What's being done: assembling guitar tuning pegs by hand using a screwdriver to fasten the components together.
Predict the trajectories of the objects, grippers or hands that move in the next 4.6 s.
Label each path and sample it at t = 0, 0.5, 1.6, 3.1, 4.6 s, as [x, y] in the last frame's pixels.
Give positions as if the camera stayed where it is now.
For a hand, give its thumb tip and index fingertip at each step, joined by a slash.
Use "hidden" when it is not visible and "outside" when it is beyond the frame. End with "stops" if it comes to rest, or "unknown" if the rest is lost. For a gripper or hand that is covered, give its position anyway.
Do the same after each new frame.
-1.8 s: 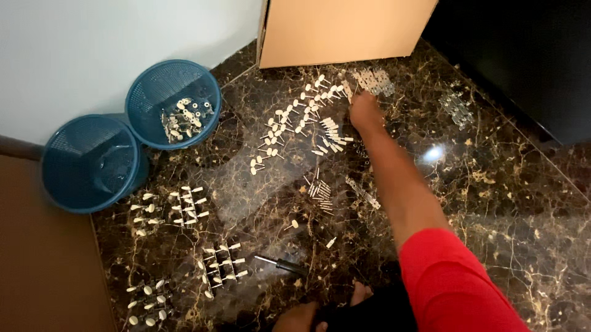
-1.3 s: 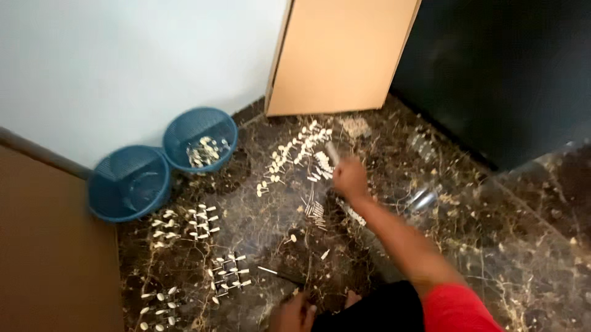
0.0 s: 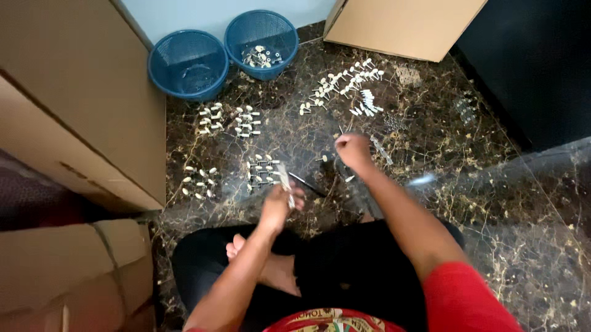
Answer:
metal tuner mounting plate: [286, 185] [304, 190] [298, 188] [291, 185] [292, 185]
tuning key with cream oval knob: [324, 159] [319, 158] [318, 157] [300, 179] [295, 181]
left hand: [290, 189]/[294, 184] [309, 199]/[313, 197] [302, 196]/[306, 194] [295, 188]/[303, 194] [297, 192]/[303, 196]
right hand: [338, 146]/[334, 146] [320, 163]/[324, 160] [319, 159]/[318, 153] [305, 181]/[303, 176] [296, 181]/[295, 177]

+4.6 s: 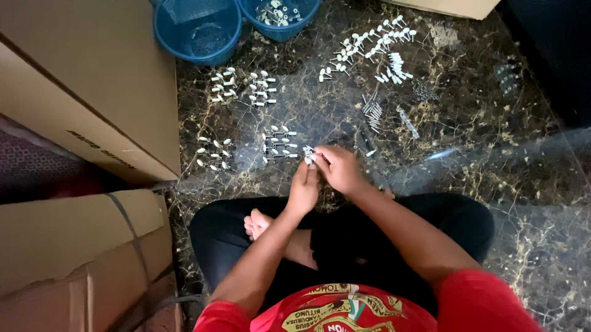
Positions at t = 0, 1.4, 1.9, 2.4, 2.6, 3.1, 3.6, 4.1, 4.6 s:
black-handled screwdriver: hidden hidden [354, 137] hidden hidden hidden hidden hidden [331, 187]
right hand: [314, 155]/[313, 150] [312, 166]/[317, 165] [349, 141]/[347, 137] [326, 165]/[318, 142] [324, 168]/[318, 150] [324, 166]/[318, 145] [319, 162]/[314, 147] [324, 179]/[324, 177] [319, 175]/[321, 166]

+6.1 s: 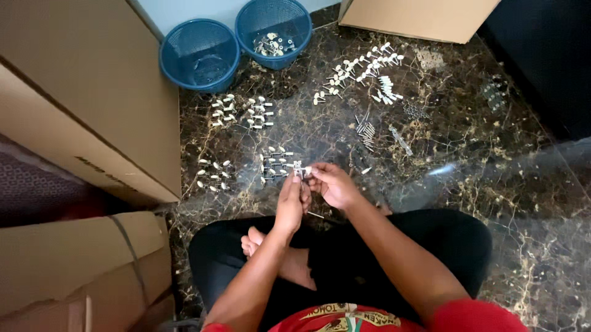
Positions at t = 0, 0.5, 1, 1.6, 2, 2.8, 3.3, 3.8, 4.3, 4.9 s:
metal tuner mounting plate: [298, 173] [305, 176] [305, 181] [295, 177] [298, 177] [311, 178] [311, 178] [310, 177] [315, 178] [316, 181]
tuning key with cream oval knob: [307, 170] [314, 173] [315, 180] [303, 175] [306, 175] [319, 176] [321, 177] [323, 177] [324, 178] [326, 181]
left hand: [297, 180]/[305, 173] [304, 180]/[315, 182] [304, 184]/[305, 172] [296, 182]/[297, 172] [299, 182]/[299, 171] [309, 187]/[307, 172] [310, 185]/[310, 171] stops
right hand: [312, 171]/[310, 168] [310, 172]/[308, 169] [310, 177]/[310, 174] [351, 167]/[353, 169] [343, 157]/[343, 153] [318, 176]/[318, 175] [315, 178]/[317, 174] [314, 179]/[311, 180] [314, 181]/[315, 168] [316, 183]/[319, 175]

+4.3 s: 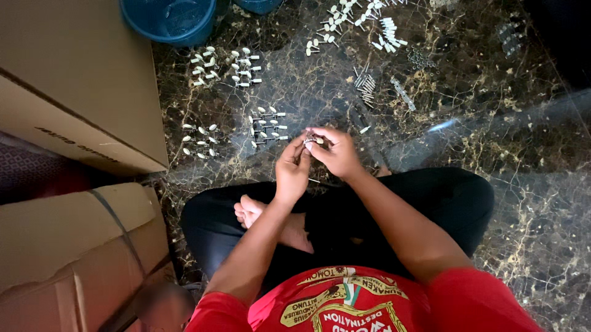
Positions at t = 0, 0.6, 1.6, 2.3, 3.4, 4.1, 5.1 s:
left hand: [307, 151]/[306, 133] [307, 149]/[306, 135] [307, 147]/[304, 136] [306, 148]/[304, 136] [306, 148]/[309, 140] [307, 152]/[308, 140] [313, 155]/[312, 147]
right hand: [307, 144]/[307, 130] [309, 146]/[312, 137] [307, 146]/[310, 130] [313, 140]/[312, 130] [450, 83]/[449, 82] [416, 86]/[415, 88] [310, 151]/[311, 148]

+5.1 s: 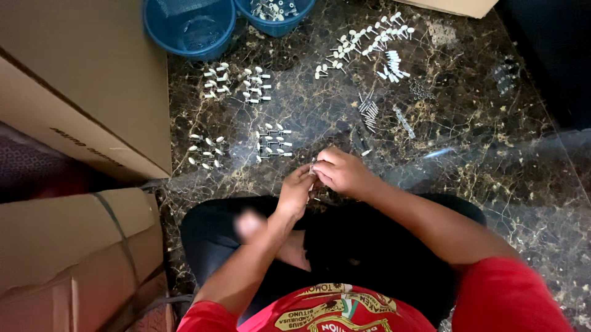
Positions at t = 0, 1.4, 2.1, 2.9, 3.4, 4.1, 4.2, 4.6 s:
black-handled screwdriver: [326, 204] [324, 201] [357, 169] [331, 182] stops
right hand: [316, 172]/[316, 169] [316, 192]/[329, 193] [358, 186]/[351, 162] [334, 193]/[327, 181] [335, 192]/[327, 179] [335, 191]/[335, 182] [335, 190]/[332, 183] [333, 189]/[330, 181]

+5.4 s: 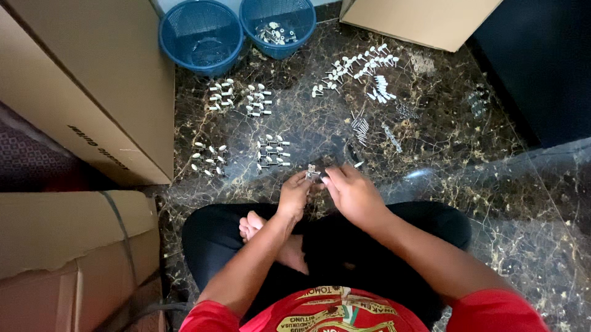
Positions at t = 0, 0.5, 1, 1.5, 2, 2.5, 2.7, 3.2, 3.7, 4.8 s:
left hand: [315, 180]/[314, 172] [315, 186]/[314, 179] [317, 185]/[318, 179] [316, 184]/[312, 179] [316, 185]/[316, 176] [313, 187]/[312, 178] [310, 187]/[310, 178] [311, 185]/[310, 177] [304, 181]/[301, 174] [311, 177]/[314, 171]
right hand: [327, 182]/[327, 172] [322, 186]/[326, 170] [319, 180]/[324, 172] [321, 180]/[321, 164] [316, 172]/[325, 169] [321, 173]/[316, 164] [314, 179]/[324, 171] [316, 181]/[322, 172] [311, 181]/[322, 176] [332, 183]/[330, 179]

